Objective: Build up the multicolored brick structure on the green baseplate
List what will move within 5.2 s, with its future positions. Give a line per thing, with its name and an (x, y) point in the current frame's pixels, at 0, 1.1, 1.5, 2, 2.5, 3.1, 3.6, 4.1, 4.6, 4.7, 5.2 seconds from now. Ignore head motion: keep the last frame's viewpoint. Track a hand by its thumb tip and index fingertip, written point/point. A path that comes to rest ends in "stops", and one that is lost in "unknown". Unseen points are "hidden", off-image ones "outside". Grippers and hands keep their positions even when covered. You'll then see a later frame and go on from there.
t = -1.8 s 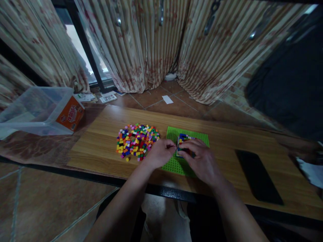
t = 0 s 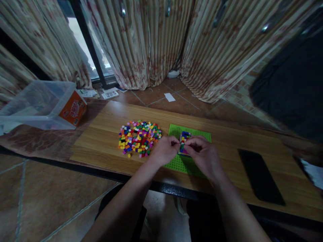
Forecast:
small green brick: hidden hidden hidden hidden hidden (174, 148) (185, 147) (184, 148) (183, 148) (183, 148) hidden
left hand: (179, 145)/(182, 149) (178, 146)/(182, 150) (164, 132)/(166, 136) (149, 124)/(150, 126) (149, 125)/(150, 126) (165, 133)/(166, 138) (177, 144)/(179, 149) (179, 146)/(180, 151) (180, 146)/(181, 152) (182, 145)/(181, 152) (185, 147)/(183, 146)
right hand: (185, 146)/(184, 146) (184, 144)/(184, 145) (193, 138)/(192, 140) (154, 156)/(148, 156) (149, 154)/(145, 154) (177, 151)/(171, 149) (187, 149)/(186, 147) (185, 149)/(185, 148) (185, 148)/(186, 149) stops

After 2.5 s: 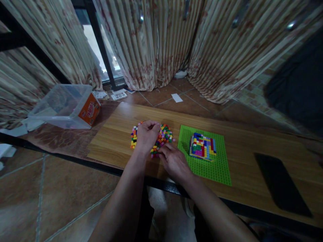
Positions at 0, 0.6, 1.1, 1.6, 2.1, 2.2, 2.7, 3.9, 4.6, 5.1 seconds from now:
small green brick: hidden (187, 149) (197, 148) (196, 149) (195, 149) (195, 150) hidden hidden hidden hidden
small magenta brick: hidden hidden hidden hidden hidden hidden hidden (154, 159) (187, 152) (199, 151)
left hand: (161, 126)/(161, 127) (177, 134)/(177, 138) (189, 145)/(191, 150) (191, 147)/(192, 152) (192, 147)/(192, 153) (194, 146)/(192, 153) (197, 149)/(194, 147) (164, 124)/(164, 126) (176, 132)/(177, 136) (188, 142)/(189, 146)
right hand: (160, 154)/(156, 154) (190, 152)/(184, 150) (199, 150)/(198, 148) (197, 150)/(197, 149) (197, 149)/(199, 151) (197, 149)/(199, 151) (199, 148)/(199, 152) (155, 158)/(155, 157) (188, 151)/(185, 151) (200, 151)/(199, 150)

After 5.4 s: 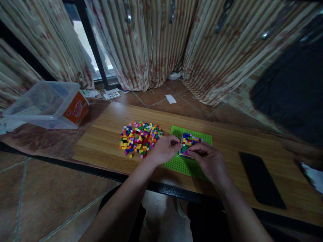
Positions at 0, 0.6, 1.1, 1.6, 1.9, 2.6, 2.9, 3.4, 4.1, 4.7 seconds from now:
small white brick: hidden hidden hidden hidden hidden (149, 150) (149, 147) (172, 136) (184, 142) (207, 143)
left hand: (181, 145)/(182, 148) (187, 150)/(184, 144) (185, 145)/(183, 143) (180, 155)/(184, 151) (167, 142)/(172, 138) (137, 126)/(137, 121) (145, 128)/(145, 125) (171, 140)/(171, 139) (181, 146)/(181, 147) (178, 143)/(178, 144)
right hand: (187, 151)/(188, 152) (188, 150)/(189, 154) (196, 144)/(197, 145) (195, 139)/(193, 142) (188, 139)/(186, 139) (150, 151)/(146, 151) (150, 148)/(149, 150) (170, 137)/(171, 135) (182, 144)/(181, 145) (210, 141)/(211, 140)

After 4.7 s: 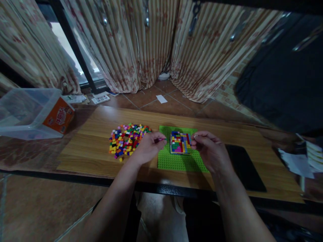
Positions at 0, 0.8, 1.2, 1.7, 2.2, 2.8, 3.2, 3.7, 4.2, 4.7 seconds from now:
small white brick: (193, 139) (180, 144) (180, 144) (180, 143) (181, 144) hidden hidden hidden hidden hidden
small bright pink brick: (163, 140) (166, 143) (168, 143) (167, 144) (168, 144) (167, 144) (172, 143) (177, 141) (183, 138) (182, 145)
left hand: (167, 142)/(167, 143) (170, 146)/(171, 147) (171, 147)/(173, 149) (171, 147)/(173, 149) (171, 147)/(173, 149) (170, 147)/(173, 148) (174, 145)/(175, 145) (172, 144)/(175, 145) (167, 143)/(170, 144) (167, 143)/(170, 144)
right hand: (195, 137)/(196, 136) (182, 146)/(179, 148) (181, 145)/(178, 148) (181, 144)/(179, 147) (181, 145)/(181, 145) (180, 144)/(182, 144) (176, 144)/(173, 142) (179, 142)/(176, 141) (185, 143)/(182, 139) (184, 148)/(181, 147)

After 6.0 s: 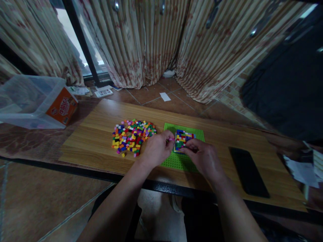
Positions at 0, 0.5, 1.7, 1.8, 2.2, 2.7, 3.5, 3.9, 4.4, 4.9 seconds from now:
small light pink brick: (173, 139) (172, 139) (173, 141) (172, 140) (171, 141) (172, 142) (174, 141) (177, 140) (178, 140) (188, 138)
left hand: (171, 141)/(174, 142) (171, 142)/(174, 143) (172, 143)/(175, 144) (172, 143)/(174, 144) (171, 143)/(174, 144) (171, 143)/(174, 144) (173, 143)/(177, 142) (176, 143)/(180, 140) (176, 141)/(178, 140) (176, 150)/(176, 151)
right hand: (181, 147)/(184, 150) (184, 149)/(186, 147) (187, 149)/(186, 149) (186, 148)/(184, 149) (183, 148)/(184, 146) (185, 145)/(185, 145) (186, 142)/(185, 142) (181, 141)/(175, 141) (183, 142)/(179, 142) (190, 140)/(186, 135)

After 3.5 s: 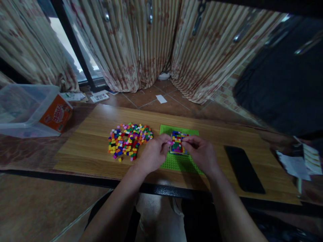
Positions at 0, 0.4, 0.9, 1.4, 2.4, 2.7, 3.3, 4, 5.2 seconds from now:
small light pink brick: (171, 143) (172, 142) (174, 142) (184, 139) (177, 149) (174, 149) stops
left hand: (170, 145)/(174, 144) (172, 145)/(176, 142) (172, 143)/(174, 142) (172, 152)/(173, 153) stops
right hand: (182, 143)/(181, 143) (176, 143)/(171, 143) (178, 143)/(175, 144) (185, 141)/(182, 137) (179, 149)/(178, 148) (177, 149)/(176, 148) (176, 149)/(176, 148) (176, 150)/(177, 149) (175, 145)/(176, 147)

